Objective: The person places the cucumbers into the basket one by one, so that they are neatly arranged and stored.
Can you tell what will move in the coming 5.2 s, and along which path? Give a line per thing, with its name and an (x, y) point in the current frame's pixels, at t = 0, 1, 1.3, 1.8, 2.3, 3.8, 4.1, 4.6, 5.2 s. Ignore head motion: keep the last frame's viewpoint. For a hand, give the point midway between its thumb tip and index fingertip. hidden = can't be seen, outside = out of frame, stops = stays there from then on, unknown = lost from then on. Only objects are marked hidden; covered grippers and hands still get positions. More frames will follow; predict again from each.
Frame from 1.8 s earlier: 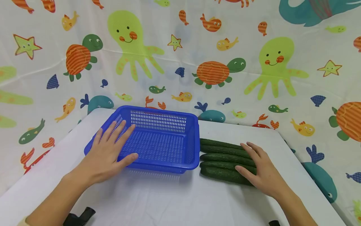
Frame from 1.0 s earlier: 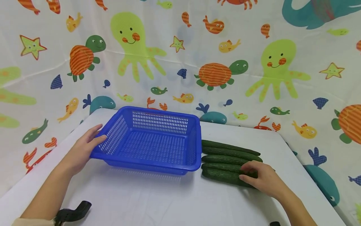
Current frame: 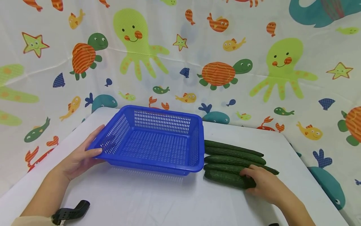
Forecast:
short green cucumber: (234, 180) (238, 177) (239, 171) (241, 159) (237, 153) (206, 137) (194, 134) (175, 130) (152, 132)
right hand: (240, 188) (244, 182) (246, 176) (249, 165) (244, 159) (213, 142) (202, 138) (184, 133) (161, 134)

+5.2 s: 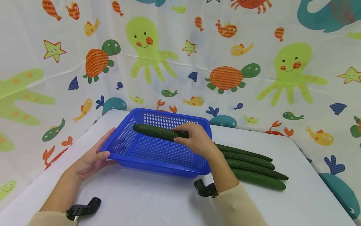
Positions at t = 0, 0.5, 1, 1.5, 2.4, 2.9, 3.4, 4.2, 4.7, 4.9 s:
short green cucumber: (162, 133) (149, 144) (151, 151) (154, 157) (157, 162) stops
right hand: (170, 136) (157, 146) (158, 152) (158, 158) (160, 162) (162, 163) (158, 161) (168, 150) (183, 144) (191, 143)

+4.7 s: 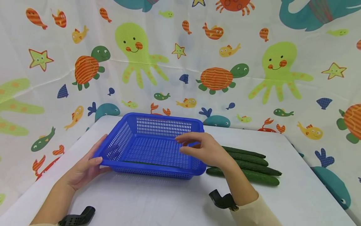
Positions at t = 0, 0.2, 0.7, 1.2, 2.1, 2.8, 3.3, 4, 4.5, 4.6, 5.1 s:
right hand: (175, 145) (182, 144) (198, 145) (216, 145) (237, 161) (240, 170) (240, 172) (239, 174) (239, 175) stops

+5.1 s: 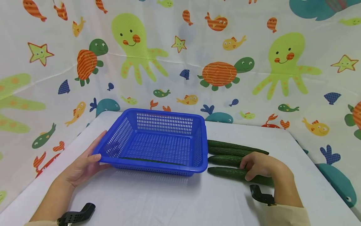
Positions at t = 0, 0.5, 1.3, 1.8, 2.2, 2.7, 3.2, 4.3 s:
long green cucumber: (245, 175) (244, 172) (246, 160) (252, 148) (248, 143) (237, 134) (220, 129) (175, 119)
right hand: (242, 175) (241, 173) (242, 160) (246, 149) (243, 143) (231, 134) (214, 129) (170, 118)

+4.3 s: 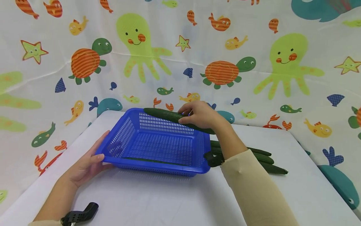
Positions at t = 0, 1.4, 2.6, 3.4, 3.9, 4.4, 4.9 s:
long green cucumber: (180, 119) (163, 142) (161, 158) (162, 153) stops
left hand: (104, 142) (108, 136) (103, 143) stops
right hand: (175, 118) (155, 141) (153, 159) (150, 142) (164, 137) (177, 130) (194, 128)

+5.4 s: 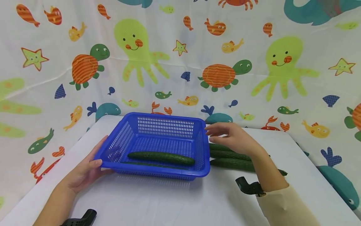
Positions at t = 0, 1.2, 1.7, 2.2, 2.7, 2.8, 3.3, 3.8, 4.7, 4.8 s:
green cucumber with pointed ends: (248, 165) (248, 165) (248, 165) (248, 165) (248, 165) (247, 165) (247, 167) (247, 173) stops
right hand: (205, 135) (242, 148) (248, 152) (251, 159) (252, 164) (252, 165) (252, 169) (250, 173) stops

